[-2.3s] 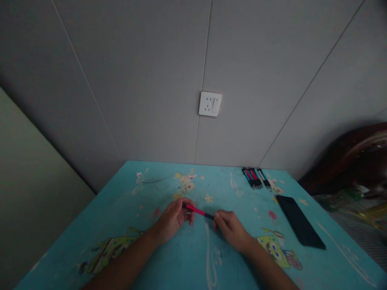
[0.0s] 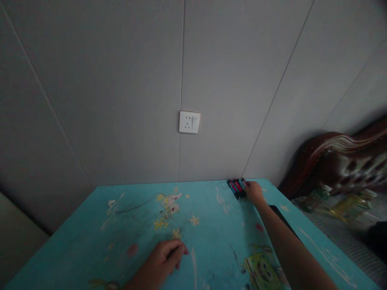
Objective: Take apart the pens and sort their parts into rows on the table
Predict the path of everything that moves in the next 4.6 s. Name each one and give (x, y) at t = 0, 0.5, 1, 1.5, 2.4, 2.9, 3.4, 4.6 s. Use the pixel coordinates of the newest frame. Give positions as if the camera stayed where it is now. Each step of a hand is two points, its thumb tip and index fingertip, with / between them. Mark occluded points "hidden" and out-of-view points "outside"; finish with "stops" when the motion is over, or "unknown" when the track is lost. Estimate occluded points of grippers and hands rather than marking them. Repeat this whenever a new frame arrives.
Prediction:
blue pen (barrel): hidden hidden (228, 191) (228, 191) (228, 191) (228, 191) (227, 190) (170, 238)
left hand: (185, 245)/(187, 255) (186, 246)/(188, 257) (161, 225)/(157, 238) (162, 229)/(157, 238) (159, 226)/(156, 233) (138, 207)/(140, 203) (140, 195)/(139, 197) (171, 240)/(173, 242)
right hand: (246, 184)/(244, 184) (235, 187)/(234, 183) (214, 210)/(211, 202) (210, 217)/(206, 214) (210, 218)/(206, 214) (232, 200)/(231, 198) (235, 198)/(235, 199) (187, 237)/(183, 235)

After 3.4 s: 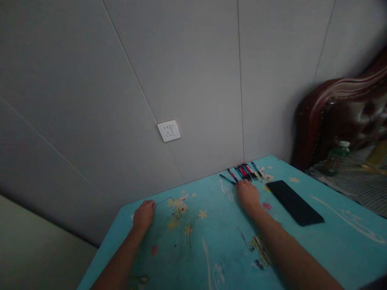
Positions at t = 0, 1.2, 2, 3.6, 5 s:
blue pen (barrel): (229, 180) (177, 234) (176, 233) stops
black pen grip section: hidden (189, 230) (188, 228) (191, 231) (199, 227)
left hand: (154, 204)/(155, 206) (182, 236)/(186, 237) (183, 233)/(180, 239) (186, 238)/(186, 237) (181, 236)/(187, 227)
right hand: (238, 185)/(240, 185) (193, 230)/(191, 230) (194, 223)/(192, 221) (191, 235)/(189, 230) (195, 229)/(194, 229)

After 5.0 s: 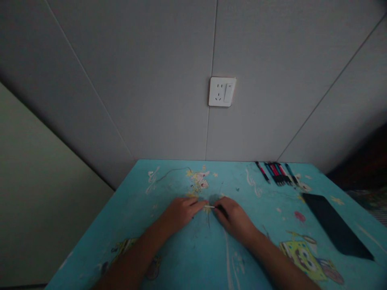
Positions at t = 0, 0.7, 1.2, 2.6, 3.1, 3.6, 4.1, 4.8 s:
blue pen (barrel): (195, 208) (185, 196) (186, 199) (199, 213) (196, 203) (197, 199) (197, 195) (187, 194)
white ink refill: (209, 207) (207, 195) (200, 190) (194, 189) stops
black pen grip section: (221, 209) (223, 206) (222, 210) (214, 211) (204, 193) (206, 189) (210, 190) (210, 190)
left hand: (199, 210)/(206, 203) (191, 197)/(195, 194) (191, 196)/(188, 199) (207, 216)/(211, 211) (205, 204)/(209, 196) (208, 198)/(211, 192) (203, 193)/(203, 191) (191, 190)/(191, 189)
right hand: (217, 210)/(214, 208) (223, 202)/(220, 201) (218, 209)/(215, 207) (217, 212)/(215, 211) (246, 196)/(247, 200) (224, 191)/(223, 193) (236, 187)/(236, 183) (247, 187)/(247, 183)

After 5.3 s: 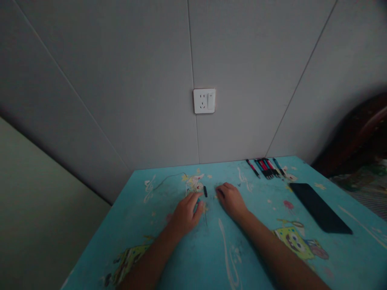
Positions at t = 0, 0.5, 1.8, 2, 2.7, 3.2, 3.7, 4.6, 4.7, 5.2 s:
blue pen (barrel): (196, 207) (198, 201) (199, 203) (198, 202) (204, 206) (206, 208) (168, 196) (172, 191) (172, 192) (171, 195)
left hand: (202, 203)/(206, 195) (193, 196)/(196, 195) (197, 198)/(199, 193) (195, 196)/(197, 191) (202, 210)/(203, 208) (200, 207)/(200, 218) (167, 183)/(167, 187) (173, 194)/(175, 187) stops
right hand: (217, 191)/(216, 191) (207, 214)/(202, 202) (207, 223)/(197, 210) (205, 223)/(195, 211) (214, 202)/(210, 207) (214, 208)/(207, 205) (214, 207)/(208, 205) (213, 193)/(213, 195) (216, 192)/(216, 194) (240, 176)/(239, 173)

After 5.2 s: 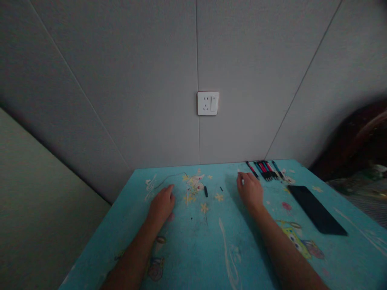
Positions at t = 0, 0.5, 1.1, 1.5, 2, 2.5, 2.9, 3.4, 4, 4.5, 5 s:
red pen with black grip: (252, 170) (252, 170) (202, 204) (202, 207) (202, 205) (204, 196) (203, 207) stops
silver pen tip cone: hidden hidden hidden hidden hidden hidden hidden (214, 205) (231, 188) (242, 185) (243, 183)
left hand: (171, 193)/(174, 185) (175, 191)/(177, 186) (200, 207)/(204, 199) (202, 211)/(206, 208) (190, 196)/(205, 202) (187, 193)/(198, 194) (204, 211)/(206, 208) (204, 211)/(201, 213) (203, 209)/(204, 206) (205, 210)/(205, 208) (205, 211)/(206, 209)
right hand: (240, 178)/(238, 175) (260, 178)/(262, 180) (214, 202)/(212, 208) (214, 207)/(210, 206) (218, 196)/(217, 207) (220, 194)/(219, 206) (216, 201)/(217, 215) (214, 204)/(211, 208) (233, 189)/(230, 188) (243, 188)/(242, 186) (244, 186)/(244, 184)

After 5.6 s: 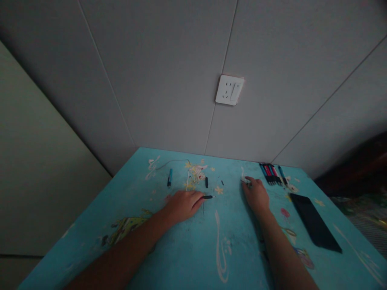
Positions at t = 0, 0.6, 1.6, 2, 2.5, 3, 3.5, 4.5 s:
silver pen tip cone: (246, 181) (249, 178) (242, 181) (244, 180) (247, 183) (222, 187) hidden hidden
right hand: (245, 182)/(246, 178) (247, 178)/(246, 174) (241, 183)/(239, 181) (243, 183)/(243, 179) (247, 185)/(245, 180) (227, 190)/(223, 188) (208, 203)/(207, 201) (208, 202)/(205, 198)

